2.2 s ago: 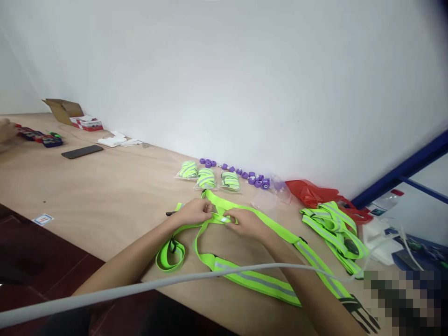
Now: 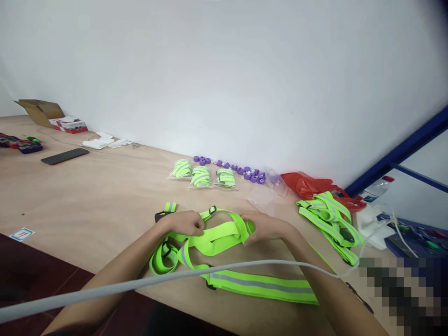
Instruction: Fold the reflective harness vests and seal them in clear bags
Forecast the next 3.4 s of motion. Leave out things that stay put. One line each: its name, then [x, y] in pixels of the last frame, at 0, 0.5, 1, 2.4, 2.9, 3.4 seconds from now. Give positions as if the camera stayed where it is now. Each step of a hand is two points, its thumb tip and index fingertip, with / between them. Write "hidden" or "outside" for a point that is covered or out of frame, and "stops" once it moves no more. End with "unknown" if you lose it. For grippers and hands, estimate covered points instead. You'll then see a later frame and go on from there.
neon green reflective harness vest: [224, 243] [230, 240] [227, 243] [218, 229] [222, 245] [212, 241]
left hand: [201, 235]/[193, 234] [201, 249]/[190, 239] [179, 203]/[173, 210] [237, 175]/[243, 170] [291, 222]/[313, 216] [258, 237]/[266, 226]

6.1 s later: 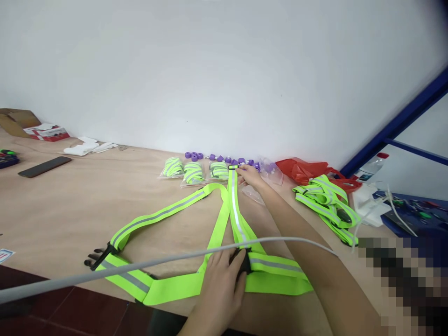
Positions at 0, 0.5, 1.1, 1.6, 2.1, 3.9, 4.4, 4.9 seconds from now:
neon green reflective harness vest: [214, 238] [216, 243] [221, 245] [224, 242] [223, 245] [225, 248] [224, 253] [224, 246]
left hand: [240, 274]/[249, 252] [242, 296]/[249, 263] [245, 286]/[251, 262] [241, 277]/[248, 260] [242, 296]/[247, 280] unknown
right hand: [234, 168]/[235, 168] [302, 274]/[294, 260] [313, 303]/[302, 275] [322, 303]/[310, 287] [332, 309]/[318, 291] [226, 283]/[224, 273] [230, 282]/[224, 273] [230, 275]/[225, 265]

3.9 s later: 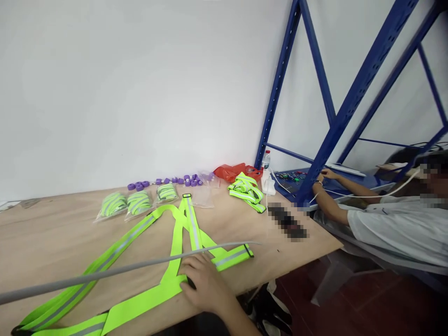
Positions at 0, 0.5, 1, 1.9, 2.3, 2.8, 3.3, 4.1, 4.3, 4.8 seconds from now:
neon green reflective harness vest: [175, 257] [174, 261] [174, 255] [179, 250] [175, 249] [174, 252] [177, 248] [177, 244] [176, 249] [179, 246]
right hand: [180, 285]/[176, 279] [183, 282]/[176, 277] [183, 277]/[177, 272] outside/[98, 323] [125, 309]/[121, 298] [149, 219]/[150, 213] [164, 201]/[159, 200] [166, 196]/[162, 193] [163, 233]/[160, 226] [174, 306]/[164, 274]

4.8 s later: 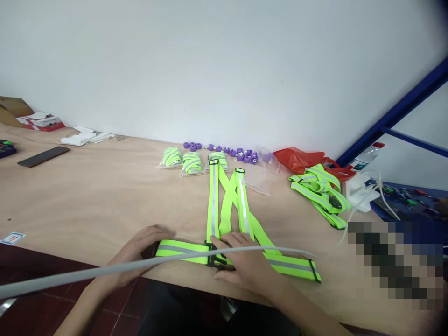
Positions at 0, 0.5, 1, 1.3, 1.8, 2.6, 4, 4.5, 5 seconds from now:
neon green reflective harness vest: [227, 222] [228, 220] [227, 221] [228, 221] [229, 225] [230, 229] [234, 232] [232, 234] [233, 219]
left hand: [166, 254]/[174, 237] [168, 257]/[173, 239] [167, 251]/[175, 235] [224, 284]/[242, 262] [242, 307]/[246, 269] [230, 288]/[244, 276] unknown
right hand: [215, 274]/[209, 241] [225, 260]/[219, 251] [239, 252]/[234, 242] [250, 234]/[242, 224] [252, 194]/[245, 188] [243, 176]/[242, 172] [238, 180]/[240, 176] [236, 171]/[237, 167] [241, 175]/[241, 171]

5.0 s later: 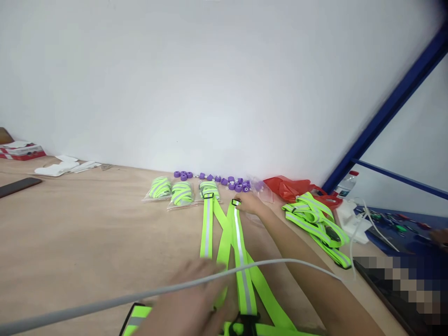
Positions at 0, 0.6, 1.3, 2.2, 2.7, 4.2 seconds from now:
neon green reflective harness vest: [227, 261] [225, 262] [224, 260] [220, 263] [223, 276] [223, 271]
left hand: [221, 270]/[233, 260] [236, 203]/[234, 198] [235, 198]/[233, 193] [240, 205]/[238, 199] [202, 197]/[200, 190] [200, 199]/[210, 189]
right hand: [233, 206]/[234, 201] [238, 204]/[236, 201] [237, 209]/[234, 203] [221, 270]/[222, 240] [226, 250]/[224, 239] [210, 213]/[211, 202]

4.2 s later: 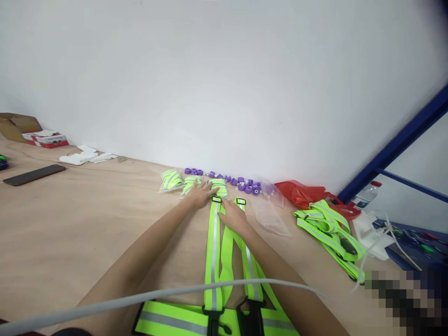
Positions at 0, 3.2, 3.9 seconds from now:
neon green reflective harness vest: [230, 271] [236, 264] [238, 267]
left hand: [209, 197]/[220, 189] outside/[272, 306] outside/[271, 316]
right hand: [219, 212]/[221, 201] [226, 205]/[227, 200] [223, 204]/[224, 198]

